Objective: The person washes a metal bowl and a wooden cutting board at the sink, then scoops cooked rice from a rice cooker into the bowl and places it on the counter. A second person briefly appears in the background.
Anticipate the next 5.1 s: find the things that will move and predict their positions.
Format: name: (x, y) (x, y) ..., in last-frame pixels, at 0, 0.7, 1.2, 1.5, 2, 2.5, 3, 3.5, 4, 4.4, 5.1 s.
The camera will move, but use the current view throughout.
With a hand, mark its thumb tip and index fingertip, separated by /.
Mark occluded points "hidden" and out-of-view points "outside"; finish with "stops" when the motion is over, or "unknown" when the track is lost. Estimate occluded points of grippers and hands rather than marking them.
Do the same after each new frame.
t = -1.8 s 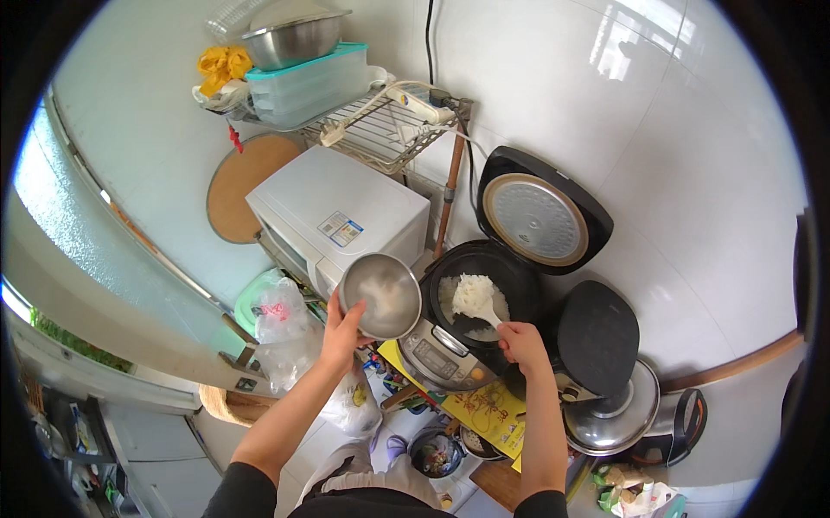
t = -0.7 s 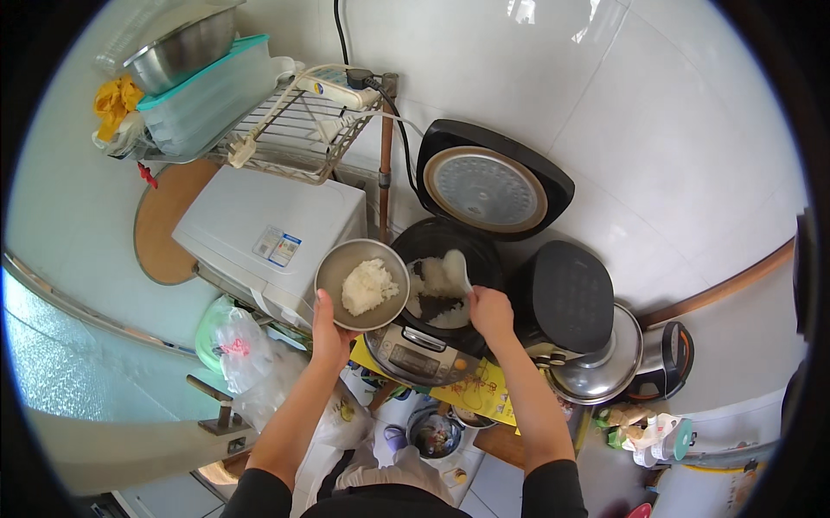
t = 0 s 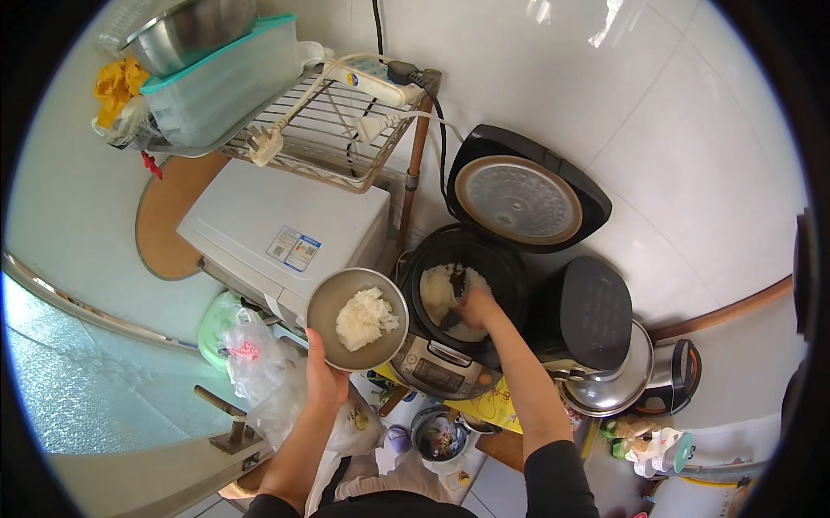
small metal bowl: (357, 319) (356, 312) (393, 290) (438, 289) (449, 294) (460, 297) (447, 296) (433, 293) (416, 283) (420, 283) (390, 316)
white rice paddle: (454, 312) (454, 300) (500, 304) (486, 287) (497, 305) (506, 305) (478, 310) (494, 289) (464, 321) (474, 300) (477, 298)
left hand: (307, 331)/(331, 317) (307, 324)/(333, 311) (354, 290)/(359, 284) (397, 282)/(402, 278) (398, 288)/(421, 281) (408, 287)/(436, 285) (394, 290)/(416, 283) (380, 289)/(408, 281) (365, 281)/(399, 277) (366, 282)/(403, 279) (324, 321)/(365, 305)
right hand: (456, 314)/(463, 310) (463, 308)/(461, 316) (519, 330)/(508, 325) (504, 341)/(500, 317) (506, 353)/(509, 331) (521, 352)/(524, 332) (504, 364)/(502, 342) (500, 351)/(501, 327) (509, 366)/(496, 340) (501, 355)/(501, 327) (475, 308)/(483, 298)

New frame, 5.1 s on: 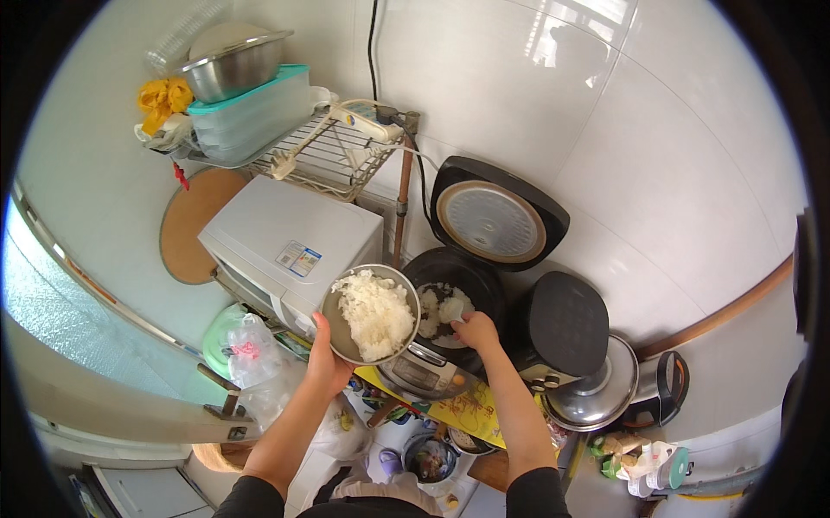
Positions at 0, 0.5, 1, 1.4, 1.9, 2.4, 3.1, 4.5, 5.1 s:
small metal bowl: (371, 315) (363, 371) (313, 479) outside outside outside outside outside hidden
white rice paddle: (455, 311) (462, 325) (462, 325) (462, 325) (462, 325) (457, 313) (433, 328) hidden hidden
rice cooker lid: (497, 215) (495, 215) (440, 305) (448, 301) (474, 255) (479, 232) stops
left hand: (315, 312)/(351, 306) (287, 369)/(331, 352) (257, 499)/(288, 470) outside unknown
right hand: (453, 320)/(462, 314) (537, 202)/(557, 187) (462, 340)/(473, 342) (473, 345)/(481, 327) (510, 305)/(538, 277) (464, 322)/(471, 313) (479, 246)/(497, 229) (277, 509)/(266, 492) unknown

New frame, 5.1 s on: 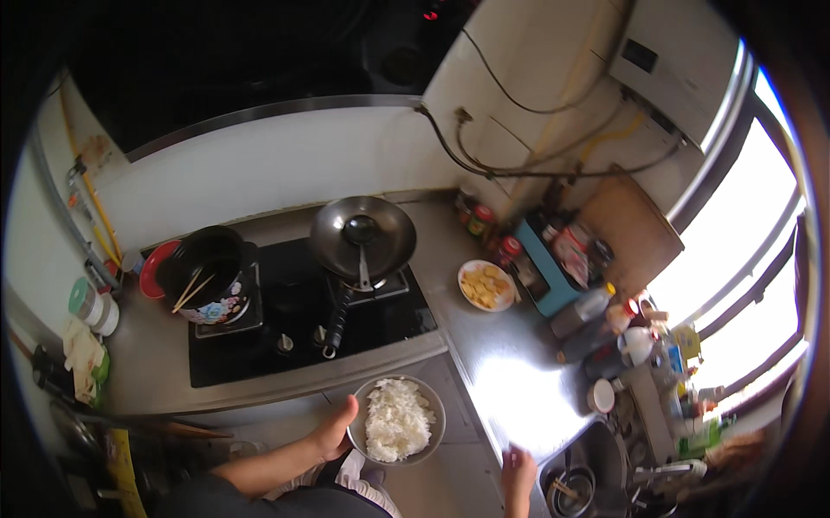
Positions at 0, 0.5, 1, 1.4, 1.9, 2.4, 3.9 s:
small metal bowl: (396, 420) (315, 339) (304, 321) (295, 307) (285, 344) (238, 383) outside
left hand: (353, 396)/(382, 401) (263, 337)/(296, 331) unknown
right hand: (505, 451)/(513, 444) (424, 152)/(431, 101) (425, 65)/(446, 26) (433, 66)/(450, 23) (265, 226)/(260, 219) (210, 290)/(201, 289) unknown

